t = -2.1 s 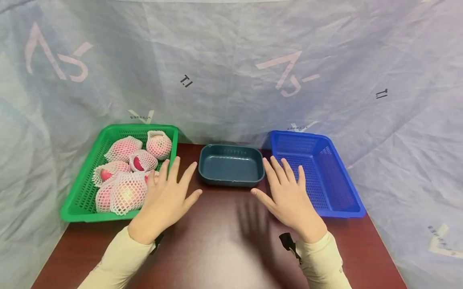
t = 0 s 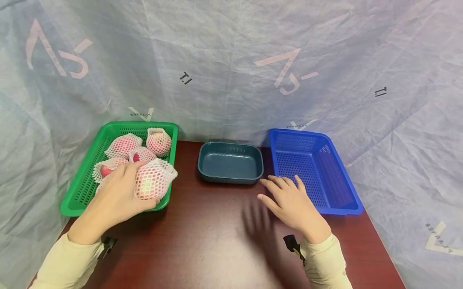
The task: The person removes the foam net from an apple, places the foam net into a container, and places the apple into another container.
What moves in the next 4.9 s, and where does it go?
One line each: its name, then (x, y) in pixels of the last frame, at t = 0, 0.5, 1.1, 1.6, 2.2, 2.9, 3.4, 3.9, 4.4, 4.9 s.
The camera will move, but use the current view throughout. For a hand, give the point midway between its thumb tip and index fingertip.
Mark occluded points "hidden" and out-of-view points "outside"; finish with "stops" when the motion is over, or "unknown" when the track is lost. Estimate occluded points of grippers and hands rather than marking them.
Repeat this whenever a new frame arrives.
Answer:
red-yellow apple: (149, 181) (181, 191) (214, 201) (222, 201) (231, 195) (238, 195) (261, 186) (268, 191) (276, 193) (278, 193)
white foam net: (153, 180) (185, 190) (219, 200) (224, 202) (227, 196) (229, 197) (222, 188) (222, 171) (227, 152) (224, 155)
left hand: (149, 183) (180, 189) (214, 199) (221, 200) (211, 197) (197, 200) (191, 199) (198, 170) (211, 150) (209, 150)
right hand: (260, 189) (264, 195) (239, 196) (227, 205) (235, 200) (244, 197) (264, 189) (272, 194) (278, 197) (280, 198)

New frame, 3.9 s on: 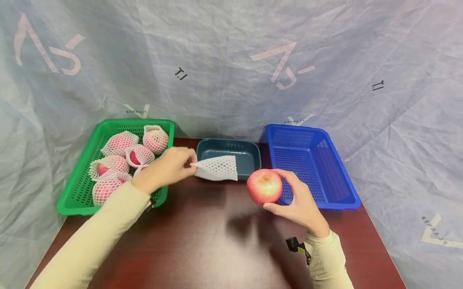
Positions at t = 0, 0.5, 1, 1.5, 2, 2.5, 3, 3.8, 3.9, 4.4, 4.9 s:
red-yellow apple: (264, 187) (271, 190) (274, 190) (273, 191) (272, 186) (291, 149) (283, 150) (285, 159) stops
white foam net: (217, 168) (223, 148) (221, 152) (219, 161) stops
left hand: (195, 167) (208, 146) (206, 146) (204, 180) (193, 204) (192, 208) (182, 215) (183, 219) (183, 217) (188, 214) (185, 209)
right hand: (268, 190) (275, 193) (276, 193) (275, 194) (276, 188) (295, 151) (286, 152) (293, 148) (293, 153) (278, 198) (271, 198)

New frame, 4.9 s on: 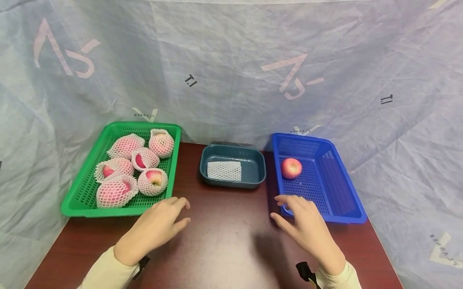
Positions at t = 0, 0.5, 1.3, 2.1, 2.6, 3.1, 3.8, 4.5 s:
streaked pink-red apple: (116, 193) (116, 190) (116, 188) (121, 187) (119, 184) (140, 181) (192, 200) (213, 208)
white foam net: (117, 192) (118, 190) (119, 187) (124, 186) (123, 183) (144, 181) (197, 200) (216, 208)
left hand: (188, 215) (149, 185) (116, 189) (121, 189) (120, 184) (140, 180) (194, 198) (216, 208)
right hand: (275, 208) (273, 211) (268, 217) (265, 219) (264, 220) (264, 221) (243, 211) (218, 214)

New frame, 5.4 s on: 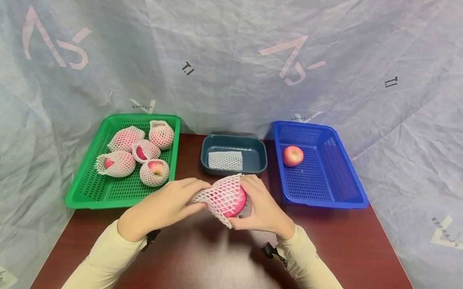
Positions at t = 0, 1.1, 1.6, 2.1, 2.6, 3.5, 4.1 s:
streaked pink-red apple: (229, 199) (267, 193) (276, 197) (272, 196) (269, 197) (318, 157) (314, 157)
white foam net: (221, 198) (234, 145) (234, 144) (228, 143) stops
left hand: (209, 199) (221, 142) (223, 140) (223, 145) (204, 199) (187, 215) (182, 224)
right hand: (228, 203) (267, 196) (274, 199) (271, 199) (267, 200) (319, 160) (317, 158)

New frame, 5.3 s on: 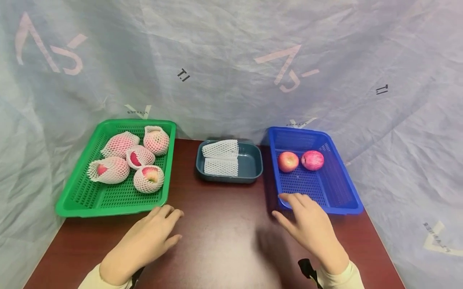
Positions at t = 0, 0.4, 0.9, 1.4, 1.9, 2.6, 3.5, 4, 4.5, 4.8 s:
deep red apple: (110, 170) (110, 170) (110, 170) (117, 171) (117, 170) (119, 173) (173, 195) (197, 209) (213, 214) (214, 214)
white foam net: (111, 170) (111, 170) (111, 170) (118, 171) (120, 170) (122, 173) (174, 195) (198, 209) (213, 214) (214, 214)
left hand: (181, 227) (178, 225) (160, 199) (124, 162) (118, 176) (118, 174) (175, 195) (199, 210) (215, 215) (216, 215)
right hand: (279, 205) (273, 210) (264, 215) (258, 227) (254, 234) (249, 236) (248, 236) (250, 221) (232, 214) (235, 209)

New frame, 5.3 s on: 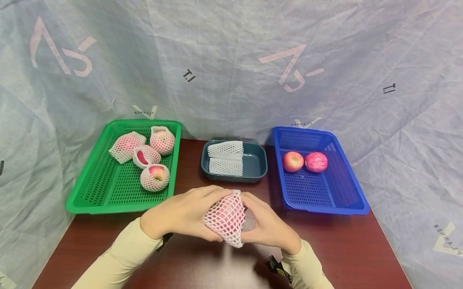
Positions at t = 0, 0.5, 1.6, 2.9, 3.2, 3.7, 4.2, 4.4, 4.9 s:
deep red apple: (226, 216) (239, 210) (265, 215) (269, 217) (278, 209) (313, 180) (321, 178) (322, 177) (316, 173)
white foam net: (226, 218) (234, 212) (232, 156) (225, 165) stops
left hand: (227, 216) (216, 210) (218, 153) (204, 196) (196, 205) (190, 211) (186, 217) stops
right hand: (231, 217) (243, 212) (267, 218) (271, 219) (280, 212) (315, 181) (324, 182) (325, 180) (328, 173)

